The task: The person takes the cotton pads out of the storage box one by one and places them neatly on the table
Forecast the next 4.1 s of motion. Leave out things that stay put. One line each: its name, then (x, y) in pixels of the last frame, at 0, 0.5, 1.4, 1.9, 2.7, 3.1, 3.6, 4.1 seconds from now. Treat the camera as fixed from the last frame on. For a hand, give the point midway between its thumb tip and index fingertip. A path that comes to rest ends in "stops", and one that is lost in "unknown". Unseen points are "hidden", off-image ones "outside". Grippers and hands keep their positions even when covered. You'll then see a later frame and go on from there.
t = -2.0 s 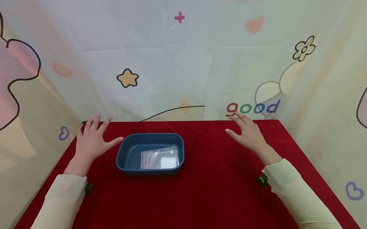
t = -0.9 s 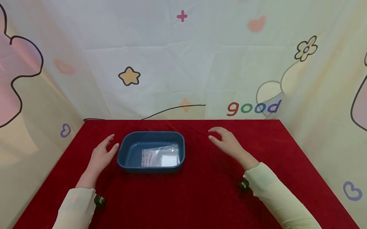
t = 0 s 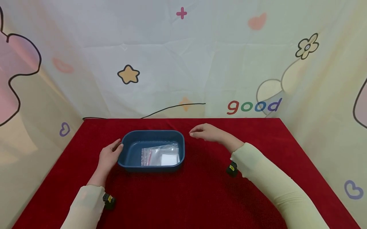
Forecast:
right hand: (192, 134) (183, 131) (168, 136) (167, 140) (167, 146) stops

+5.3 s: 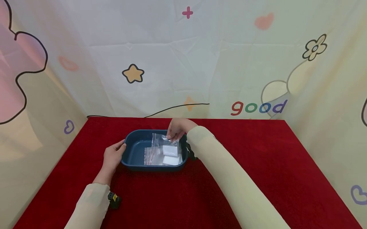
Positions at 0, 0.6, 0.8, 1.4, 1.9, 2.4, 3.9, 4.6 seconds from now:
clear zip bag with white cotton pad: (166, 146) (164, 140) (164, 136) (168, 131) (173, 133) (178, 134) (206, 139) (209, 149)
right hand: (171, 138) (170, 132) (170, 130) (176, 125) (181, 127) (187, 130) (214, 137) (215, 146)

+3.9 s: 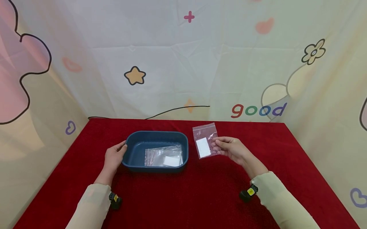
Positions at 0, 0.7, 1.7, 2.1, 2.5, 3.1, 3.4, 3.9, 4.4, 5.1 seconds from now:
clear zip bag with white cotton pad: (206, 141) (209, 150) (208, 158) (209, 159) (207, 158) stops
right hand: (214, 139) (215, 147) (215, 158) (216, 161) (216, 162) (216, 162) (219, 156) (220, 143) (216, 133) (204, 125)

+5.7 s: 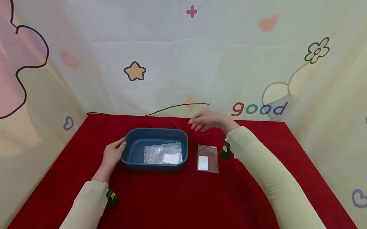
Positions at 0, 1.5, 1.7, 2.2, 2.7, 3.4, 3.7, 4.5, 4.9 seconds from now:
clear zip bag with white cotton pad: (166, 154) (166, 154) (166, 154) (166, 154) (165, 154) (163, 154) (161, 152) (157, 138) (160, 133)
right hand: (191, 124) (166, 132) (166, 134) (165, 139) (168, 146) (167, 146) (166, 144) (164, 133) (167, 128)

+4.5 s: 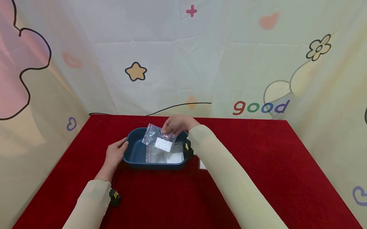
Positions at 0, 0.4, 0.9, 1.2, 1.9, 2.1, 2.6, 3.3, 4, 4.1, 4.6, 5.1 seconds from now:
clear zip bag with white cotton pad: (159, 138) (161, 132) (166, 130) (171, 126) (183, 123) (189, 125) (203, 131) (220, 144) (229, 155) (230, 156) stops
right hand: (166, 132) (168, 127) (173, 124) (179, 122) (190, 120) (195, 123) (209, 128) (224, 140) (231, 150) (232, 151) (233, 153) (233, 156)

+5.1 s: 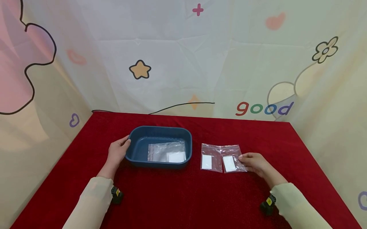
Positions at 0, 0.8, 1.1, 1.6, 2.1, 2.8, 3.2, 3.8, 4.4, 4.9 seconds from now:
right hand: (236, 157) (235, 158) (235, 158) (236, 160) (236, 160) (239, 153) (234, 142) (222, 124) (204, 118) (186, 118)

